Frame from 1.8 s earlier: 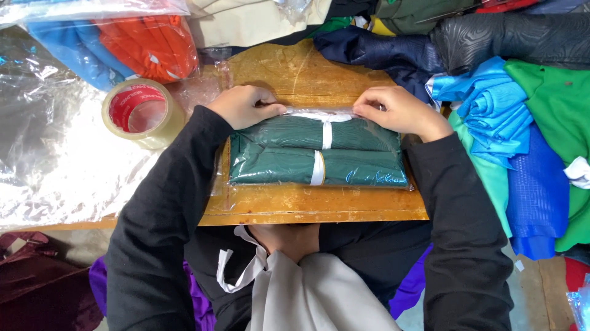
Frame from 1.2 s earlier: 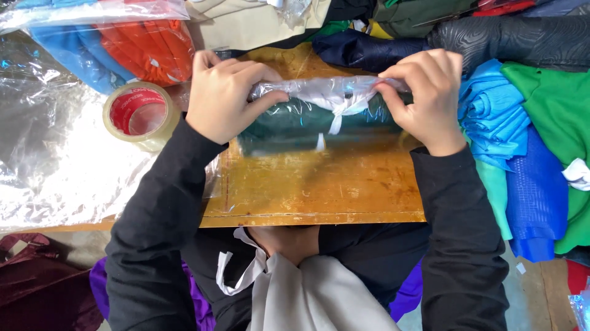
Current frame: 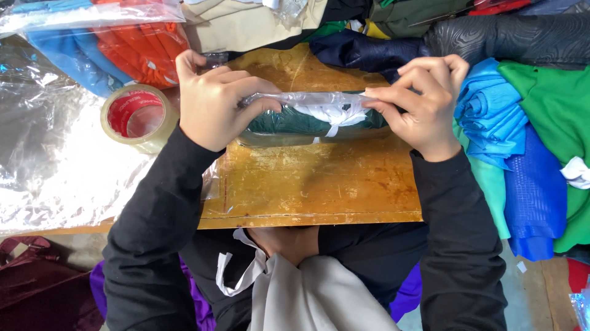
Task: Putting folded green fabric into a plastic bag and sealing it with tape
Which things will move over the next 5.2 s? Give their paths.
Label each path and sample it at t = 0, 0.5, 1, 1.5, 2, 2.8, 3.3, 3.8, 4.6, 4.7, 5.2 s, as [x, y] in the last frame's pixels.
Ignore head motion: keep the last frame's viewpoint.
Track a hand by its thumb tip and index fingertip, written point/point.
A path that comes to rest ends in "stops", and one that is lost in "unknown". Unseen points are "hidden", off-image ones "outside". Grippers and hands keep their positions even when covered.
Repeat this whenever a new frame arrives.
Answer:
folded green fabric in clear plastic bag: [316, 118] [316, 118] [319, 117] [322, 114] [319, 110] [312, 108] [318, 106] [319, 106] [327, 106] stops
left hand: [286, 96]/[274, 95] [280, 76]/[275, 88] [310, 123]/[294, 81] [301, 79]/[277, 98] [265, 89]/[276, 73] [242, 90]/[241, 81] [241, 83]/[238, 76] [236, 85]/[241, 75] [295, 80]/[298, 81] stops
right hand: [361, 99]/[365, 91] [348, 101]/[348, 83] [349, 93]/[345, 96] [358, 82]/[354, 94] [388, 83]/[369, 78] [390, 83]/[370, 78] [398, 82]/[391, 76] [405, 80]/[402, 74] [427, 79]/[420, 77] [425, 80]/[421, 77] [464, 74]/[477, 87]

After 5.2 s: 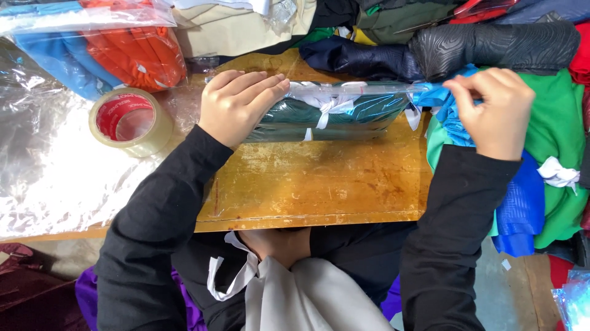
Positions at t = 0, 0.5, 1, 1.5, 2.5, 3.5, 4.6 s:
left hand: [283, 86]/[285, 85] [285, 96]/[285, 89] [320, 127]/[322, 100] [315, 123]/[321, 98] [320, 124]/[320, 101] stops
right hand: [446, 78]/[457, 91] [341, 104]/[337, 100] [331, 130]/[332, 100] [286, 141]/[278, 129] [111, 105]/[113, 110] [113, 101]/[106, 105] [111, 94]/[114, 103]

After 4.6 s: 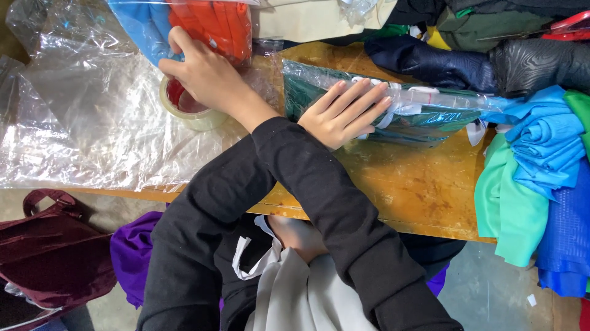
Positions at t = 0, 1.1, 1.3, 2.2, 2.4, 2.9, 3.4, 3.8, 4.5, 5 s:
folded green fabric in clear plastic bag: [383, 107] [383, 108] [383, 108] [379, 105] [382, 103] [367, 91] stops
left hand: [379, 122]/[387, 98] [380, 118]/[388, 99] [381, 118]/[388, 99] [381, 120]/[379, 101] [385, 119]/[386, 98] [371, 103]/[374, 80] [370, 102]/[379, 79] [369, 103]/[376, 80] [373, 101]/[384, 72] [370, 101]/[385, 74]
right hand: [179, 64]/[181, 73] [183, 67]/[180, 76] [185, 66]/[180, 75] [397, 87]/[400, 75] [441, 79]/[492, 63] [399, 89]/[409, 100] [392, 91]/[401, 105] [390, 95]/[399, 109] [389, 102]/[399, 113] [393, 112]/[401, 115]

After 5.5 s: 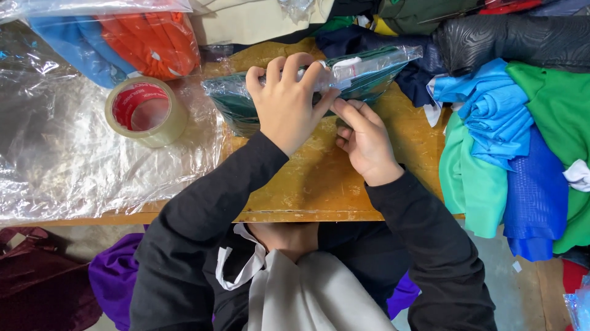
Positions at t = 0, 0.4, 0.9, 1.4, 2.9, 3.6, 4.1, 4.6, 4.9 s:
folded green fabric in clear plastic bag: [313, 88] [312, 88] [309, 88] [309, 85] [332, 105] [328, 96] stops
left hand: [335, 79]/[317, 70] [335, 79]/[315, 72] [332, 78]/[313, 71] [337, 92]/[315, 63] [318, 105]/[335, 103] [336, 178]/[340, 163] [332, 170]/[332, 175] [338, 184]/[349, 155] [333, 171]/[351, 147]
right hand: [340, 101]/[345, 105] [346, 106]/[352, 107] [352, 101]/[355, 103] [404, 62]/[424, 43] [353, 138]/[343, 99] [341, 176]/[340, 167] [337, 176]/[340, 182] [340, 191]/[340, 180] [273, 185]/[263, 174]

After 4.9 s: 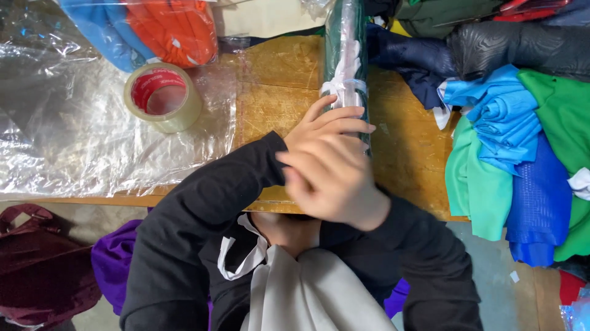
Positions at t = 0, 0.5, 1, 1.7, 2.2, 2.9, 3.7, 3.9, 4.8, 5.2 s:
folded green fabric in clear plastic bag: [347, 87] [344, 78] [341, 81] [341, 81] [343, 86] [362, 84] stops
clear tape roll with red core: [162, 97] [160, 89] [220, 115] stops
left hand: [350, 161]/[367, 139] [348, 174]/[369, 151] [348, 174]/[369, 150] [348, 175]/[370, 151] [352, 175]/[370, 149] [400, 160]/[407, 140] [394, 168]/[408, 141] [393, 169]/[407, 142] stops
right hand: [292, 170]/[283, 159] [176, 112]/[180, 105] [225, 87]/[236, 77] [216, 87]/[220, 88] [357, 100]/[360, 99] [433, 157]/[425, 159] [396, 165]/[397, 171] [394, 166]/[397, 174] [391, 163]/[395, 173] [386, 159]/[394, 173]

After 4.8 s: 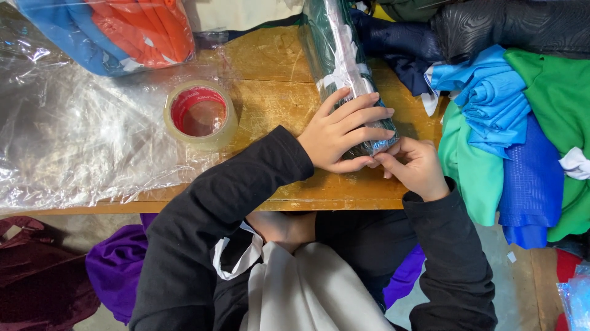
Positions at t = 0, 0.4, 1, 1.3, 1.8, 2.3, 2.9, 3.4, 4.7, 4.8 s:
left hand: [374, 164]/[391, 134] [375, 163]/[392, 134] [375, 161]/[393, 134] [342, 118]/[356, 98] [328, 94]/[327, 65] [323, 91]/[325, 64] [322, 90]/[326, 64] [318, 92]/[326, 64] stops
right hand: [378, 155]/[383, 165] [372, 150]/[383, 164] [359, 168]/[380, 162] [376, 160]/[385, 161] [230, 133]/[226, 121] [165, 93]/[169, 97] [173, 99]/[174, 99] [179, 94]/[172, 101] [161, 106]/[168, 109] [161, 106]/[171, 109]

